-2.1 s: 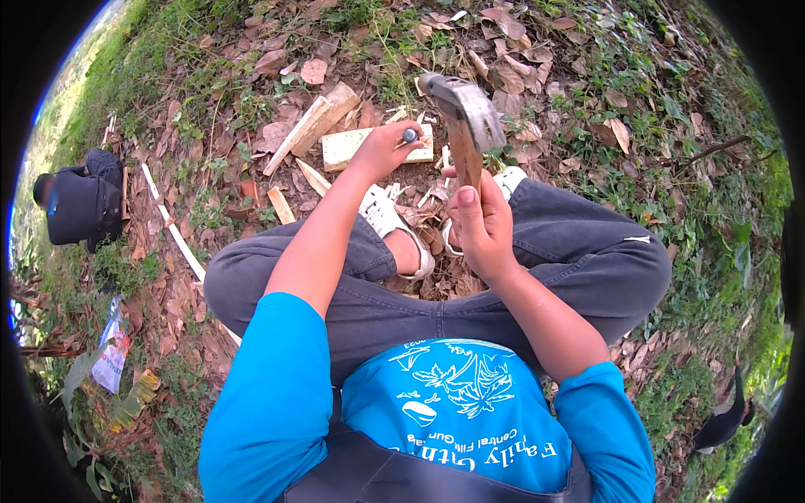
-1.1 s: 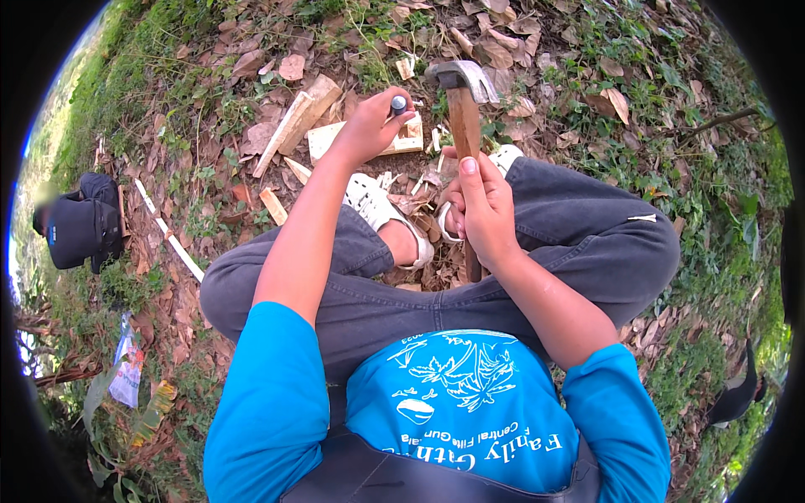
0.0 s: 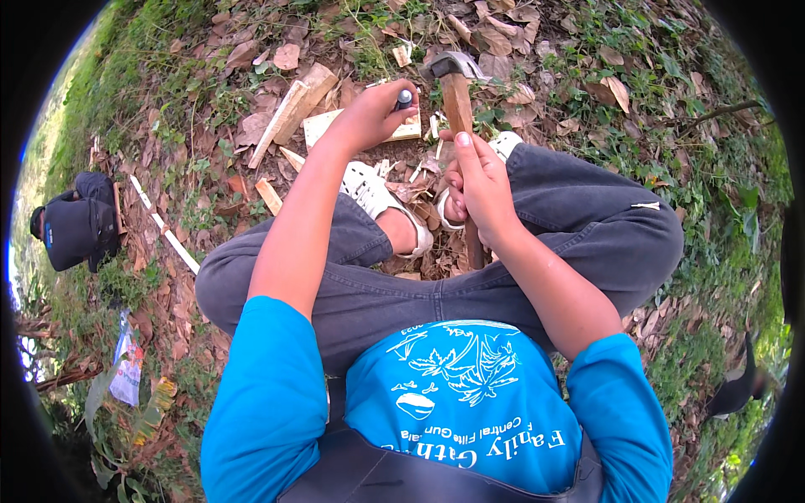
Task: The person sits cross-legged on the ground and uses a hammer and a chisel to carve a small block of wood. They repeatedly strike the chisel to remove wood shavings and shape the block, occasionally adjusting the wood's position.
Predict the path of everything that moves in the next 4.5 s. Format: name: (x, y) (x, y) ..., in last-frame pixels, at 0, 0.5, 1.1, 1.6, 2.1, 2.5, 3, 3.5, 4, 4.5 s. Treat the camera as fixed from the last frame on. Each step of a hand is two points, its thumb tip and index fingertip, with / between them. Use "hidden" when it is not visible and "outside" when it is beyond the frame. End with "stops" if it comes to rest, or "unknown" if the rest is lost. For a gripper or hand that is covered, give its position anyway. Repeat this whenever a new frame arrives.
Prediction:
claw hammer with wooden handle: (459, 119) (474, 108) (453, 127) (469, 115) (472, 115) (478, 114) (473, 115) (471, 112) (468, 109) (461, 115)
blue-handled chisel: (402, 102) (401, 102) (392, 104) (400, 87) (403, 88) (391, 85) (387, 84) (379, 85) (385, 89) (394, 94)
left hand: (414, 111)/(411, 101) (416, 111)/(410, 99) (409, 112)/(405, 107) (417, 98)/(413, 91) (417, 97)/(411, 88) (403, 97)/(398, 74) (396, 96)/(390, 80) (401, 95)/(383, 88) (402, 100)/(389, 87) (406, 106)/(395, 89)
right hand: (461, 136)/(439, 139) (475, 133)/(447, 121) (458, 148)/(438, 141) (471, 136)/(445, 135) stops

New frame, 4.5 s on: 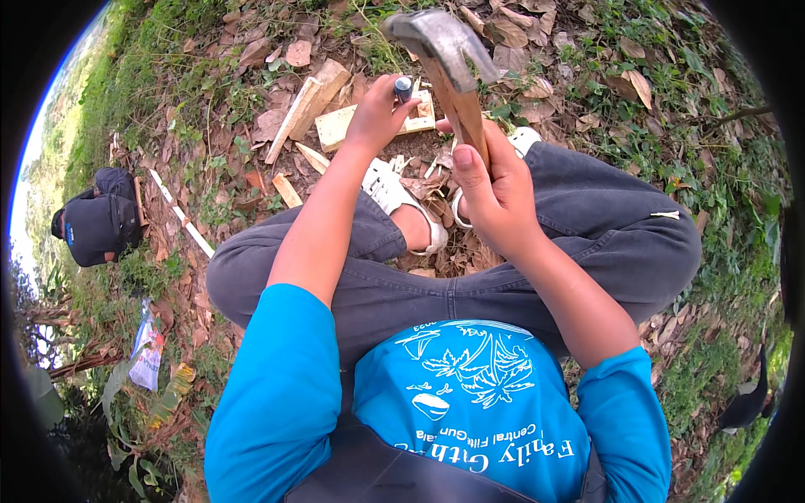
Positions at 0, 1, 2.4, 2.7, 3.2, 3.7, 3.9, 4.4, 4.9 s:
claw hammer with wooden handle: (463, 116) (428, 116) (437, 99) (464, 87) (459, 95) (449, 101) (449, 113) (426, 109) (419, 125)
blue-handled chisel: (402, 92) (387, 99) (371, 84) (390, 83) (391, 94) (392, 96) (395, 97) (391, 101) (390, 105)
left hand: (416, 104)/(403, 87) (408, 107)/(396, 91) (395, 90)/(380, 82) (409, 89)/(395, 82) (410, 101)/(395, 95) (411, 101)/(393, 97) (413, 106)/(397, 99) (407, 109)/(392, 103) (410, 113)/(399, 101)
right hand: (446, 146)/(440, 133) (427, 146)/(429, 142) (436, 131)/(422, 118) (461, 111)/(444, 106) (456, 117)/(442, 114) (445, 124)/(434, 116) (434, 138)/(426, 122) (421, 148)/(418, 131) (420, 155)/(421, 147)

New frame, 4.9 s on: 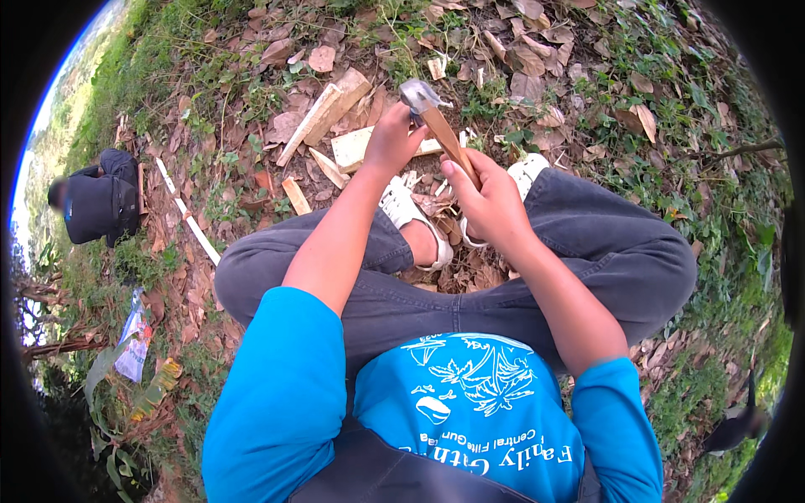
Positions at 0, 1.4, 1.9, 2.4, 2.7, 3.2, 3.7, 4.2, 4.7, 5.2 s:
claw hammer with wooden handle: (449, 143) (494, 123) (516, 111) (526, 113) (493, 119) (457, 142) (476, 135) (525, 120) (509, 125) (503, 131)
blue-handled chisel: (415, 119) (421, 111) (424, 115) (424, 115) (428, 114) (420, 120) (423, 110) (435, 107) (411, 102) (437, 119)
left hand: (433, 129)/(424, 116) (438, 119)/(423, 114) (440, 123)/(425, 116) (440, 125)/(426, 115) (440, 125)/(429, 116) (436, 128)/(427, 115) (436, 122)/(431, 112) (453, 120)/(448, 109) (429, 107)/(422, 102) (457, 127)/(447, 116)
right hand: (448, 173)/(448, 164) (494, 142)/(476, 147) (510, 143)/(481, 129) (498, 152)/(480, 136) (472, 156)/(462, 150) (456, 162)/(455, 159) (474, 153)/(463, 155) (522, 133)/(499, 135) (507, 138)/(487, 144) (489, 142)/(484, 149)

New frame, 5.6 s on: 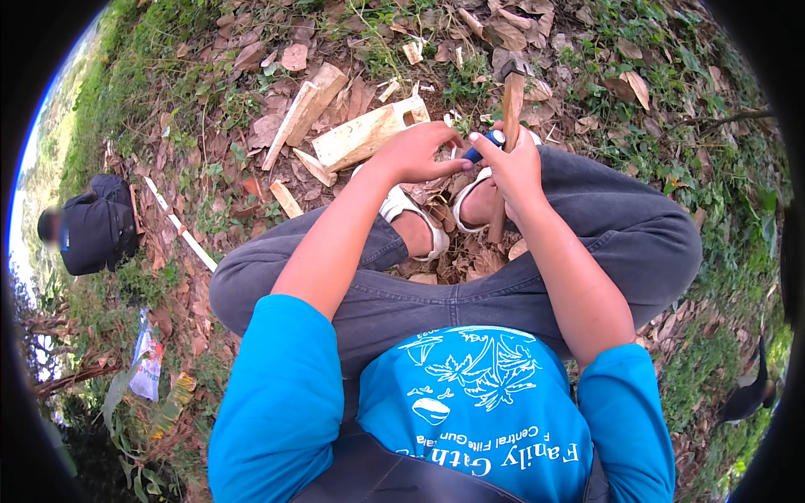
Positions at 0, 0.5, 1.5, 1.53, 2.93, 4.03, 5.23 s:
claw hammer with wooden handle: (511, 118) (505, 116) (494, 123) (494, 123) (489, 118) (533, 99) (533, 98)
blue-handled chisel: (474, 153) (468, 155) (463, 162) (463, 163) (446, 174) (450, 120) (462, 145)
notched pale wood block: (370, 133) (380, 132) (385, 126) (385, 126) hidden (217, 87) (332, 111)
left hand: (456, 161)/(449, 142) (390, 139)/(398, 116) (377, 158)/(365, 106) (373, 161)/(361, 110) unknown
right hand: (470, 135)/(492, 131) (466, 140)/(488, 132) (458, 150)/(481, 142) (459, 150)/(481, 142) (457, 146)/(476, 138) (498, 129)/(502, 105) (494, 131)/(509, 110)

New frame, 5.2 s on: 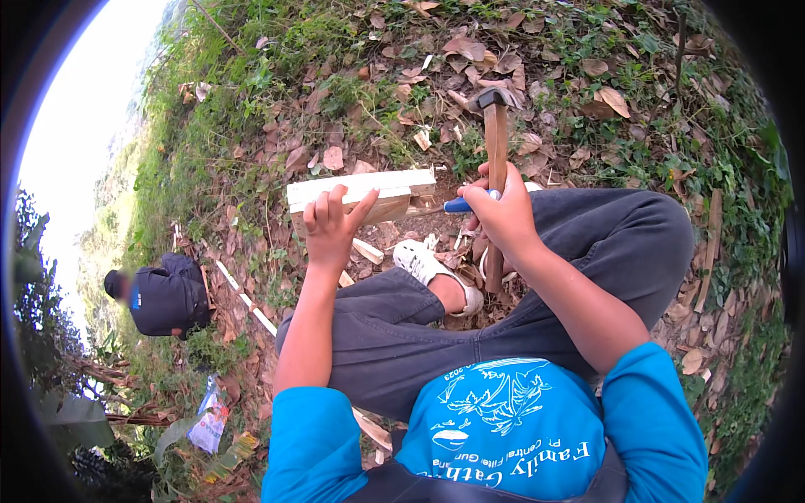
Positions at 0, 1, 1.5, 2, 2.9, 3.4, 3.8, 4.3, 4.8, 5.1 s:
claw hammer with wooden handle: (497, 153) (505, 157) (501, 163) (504, 165) (515, 171) (523, 171) (518, 176) (520, 181) (520, 174) (526, 174)
blue-handled chisel: (453, 206) (449, 218) (453, 203) (457, 225) (462, 212) (469, 201) (466, 205) (473, 205) stops
notched pale wood block: (362, 199) (345, 193) (373, 199) (350, 191) (396, 226) (399, 218) (398, 203) (396, 190) (392, 200) (410, 199)
left hand: (338, 213)/(369, 187) (327, 215)/(350, 181) (354, 216)/(386, 190) (349, 228)/(322, 185) (389, 244)/(376, 199) (434, 248)/(419, 206) (432, 234)/(414, 191) (429, 212)/(418, 169) (419, 212)/(436, 195) (414, 205)/(403, 174)
right hand: (471, 189)/(485, 169) (475, 196)/(487, 178) (468, 198)/(488, 177) (475, 201)/(491, 183) (482, 189)/(501, 180) (487, 186)/(506, 178) (485, 193)/(502, 187) (488, 201)/(507, 193) (490, 190)/(507, 183) (495, 188)/(512, 179)

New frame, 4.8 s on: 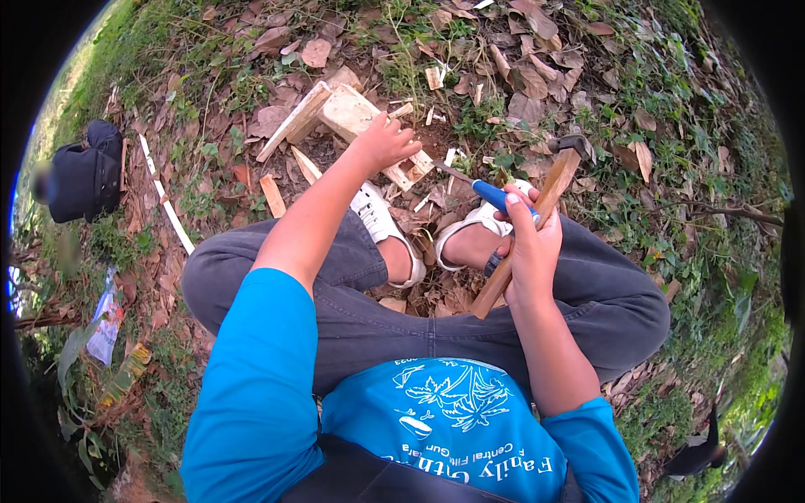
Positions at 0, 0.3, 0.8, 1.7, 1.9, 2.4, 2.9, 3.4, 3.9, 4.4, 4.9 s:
claw hammer with wooden handle: (551, 194) (557, 197) (531, 194) (505, 187) (503, 187) (488, 185) (504, 179) (487, 185) (480, 188) (462, 1) (424, 7)
blue-handled chisel: (482, 189) (487, 190) (468, 202) (454, 203) (454, 204) (449, 206) (470, 182) (377, 113) (401, 111) (408, 117) (411, 115)
notched pale wood block: (372, 132) (398, 137) (397, 132) (402, 134) (405, 133) (400, 135) (395, 142) stops
left hand: (390, 151)/(418, 142) (388, 143)/(393, 104) (415, 174)/(379, 150) (422, 177)/(386, 155) (424, 176)/(385, 150) (403, 154)/(391, 155) (463, 195)/(491, 173) (388, 112)/(377, 101) (407, 118)/(395, 98) (419, 124)/(406, 99) (423, 125)/(409, 97)
right hand: (513, 194)/(526, 189) (520, 194)/(533, 188) (496, 194)/(509, 191) (471, 196)/(488, 191) (469, 197)/(487, 191) (456, 203)/(477, 193) (468, 187)/(489, 183) (458, 195)/(475, 187) (462, 197)/(468, 191) (449, 61)/(450, 74) (413, 68)/(422, 41)

